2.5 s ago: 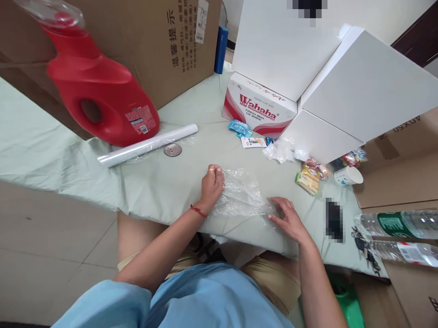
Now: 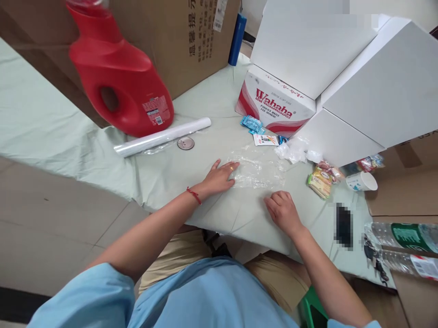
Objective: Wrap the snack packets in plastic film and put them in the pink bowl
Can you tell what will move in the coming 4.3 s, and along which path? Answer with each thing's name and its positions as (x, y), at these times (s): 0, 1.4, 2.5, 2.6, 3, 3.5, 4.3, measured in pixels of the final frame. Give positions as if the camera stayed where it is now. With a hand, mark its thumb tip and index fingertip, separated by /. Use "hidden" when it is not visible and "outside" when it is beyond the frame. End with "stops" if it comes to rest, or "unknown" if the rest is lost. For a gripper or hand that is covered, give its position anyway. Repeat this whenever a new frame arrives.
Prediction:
clear plastic film sheet: (256, 169) (257, 185) (252, 187) (251, 188) (256, 192) (255, 187) (258, 188)
left hand: (234, 180)/(241, 165) (230, 200)/(244, 175) (213, 164)/(210, 167) (211, 173)/(204, 181) (228, 191)/(222, 193) (234, 202)/(223, 196) (238, 177)/(237, 177)
right hand: (268, 201)/(263, 203) (297, 218)/(291, 215) (222, 220)/(218, 199) (232, 212)/(231, 190) (239, 206)/(236, 188) (238, 206)/(232, 190) (229, 212)/(224, 198)

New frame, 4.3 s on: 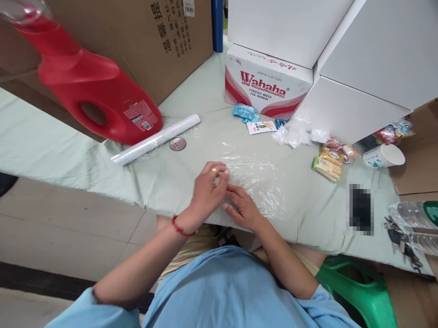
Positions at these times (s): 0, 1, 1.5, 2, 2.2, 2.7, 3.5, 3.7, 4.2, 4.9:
clear plastic film sheet: (252, 179) (243, 184) (243, 184) (243, 184) (243, 184) (243, 184) (245, 176) (245, 168) (247, 167) (245, 170)
light blue snack packet: (245, 113) (245, 113) (252, 127) (245, 175) (246, 169) (247, 173) stops
left hand: (225, 171)/(227, 171) (234, 171)/(235, 157) (235, 171)/(234, 157) (235, 171)/(235, 157) (235, 171)/(235, 157) (229, 168)/(230, 152) (214, 179)/(215, 181) (216, 160)/(215, 164) (226, 180)/(234, 175) (244, 178)/(250, 175)
right hand: (223, 207)/(217, 193) (249, 124)/(251, 113) (251, 134)/(255, 127) (249, 182)/(246, 167) (248, 177)/(247, 164) (266, 201)/(264, 186) (275, 189)/(270, 190) (274, 171)/(271, 173) (264, 154)/(263, 146) (254, 164)/(249, 164)

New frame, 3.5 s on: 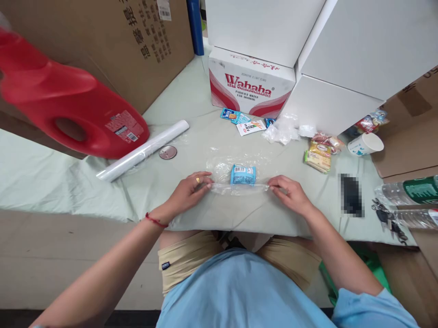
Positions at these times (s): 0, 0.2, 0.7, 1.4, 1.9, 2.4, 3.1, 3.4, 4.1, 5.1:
clear plastic film sheet: (241, 178) (240, 169) (242, 168) (241, 172) (245, 175) (245, 175) (249, 174) (252, 173) (254, 179) hidden
light blue snack packet: (243, 175) (243, 175) (243, 175) (244, 175) (243, 175) (242, 175) (250, 174) (253, 173) (250, 175) hidden
left hand: (211, 184)/(212, 186) (211, 164)/(210, 168) (223, 184)/(231, 178) (240, 179)/(246, 176) (220, 169)/(226, 167) unknown
right hand: (272, 187)/(268, 188) (269, 169)/(266, 171) (258, 153)/(256, 146) (249, 165)/(244, 166) (248, 190)/(241, 193) (246, 190)/(238, 191) (251, 194)/(242, 188) (252, 188)/(253, 168) (269, 188)/(272, 185) (239, 172)/(240, 165)

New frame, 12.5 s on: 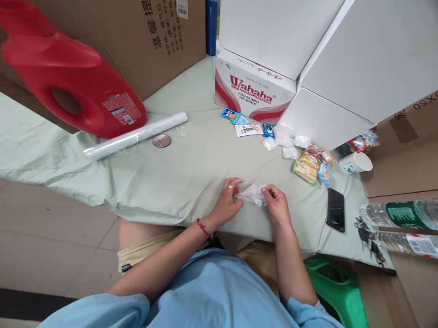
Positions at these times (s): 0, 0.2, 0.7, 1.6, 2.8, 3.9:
clear plastic film sheet: (253, 194) (253, 199) (251, 199) (262, 199) (244, 201) (238, 196)
left hand: (242, 200)/(246, 187) (245, 199)/(250, 192) (238, 184)/(238, 190) (251, 197)/(248, 193) (215, 175)/(213, 178) (232, 196)/(227, 203)
right hand: (260, 188)/(260, 192) (258, 192)/(257, 194) (276, 200)/(272, 195) (274, 198)/(265, 201) (245, 219)/(257, 197) (265, 192)/(269, 196)

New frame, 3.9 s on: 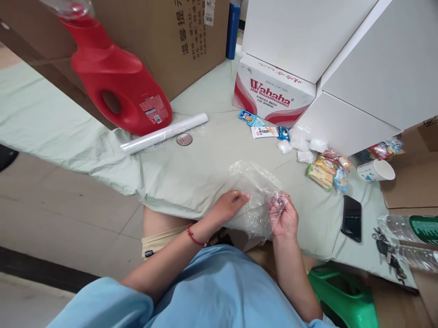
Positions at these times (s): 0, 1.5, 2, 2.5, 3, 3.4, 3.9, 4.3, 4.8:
clear plastic film sheet: (253, 196) (252, 185) (254, 185) (254, 180) (258, 182) (245, 187) stops
white snack packet: (264, 131) (264, 131) (264, 131) (264, 131) (264, 131) (264, 131) (260, 126) (258, 113) (258, 113)
left hand: (250, 195)/(243, 202) (232, 193)/(234, 176) unknown
right hand: (281, 194)/(284, 198) (287, 180)/(287, 178) (292, 161)/(290, 163) (211, 202)/(212, 184) (207, 212)/(208, 197) (213, 238)/(206, 232) (263, 134)/(260, 134) (249, 129)/(252, 128) (263, 115)/(261, 118)

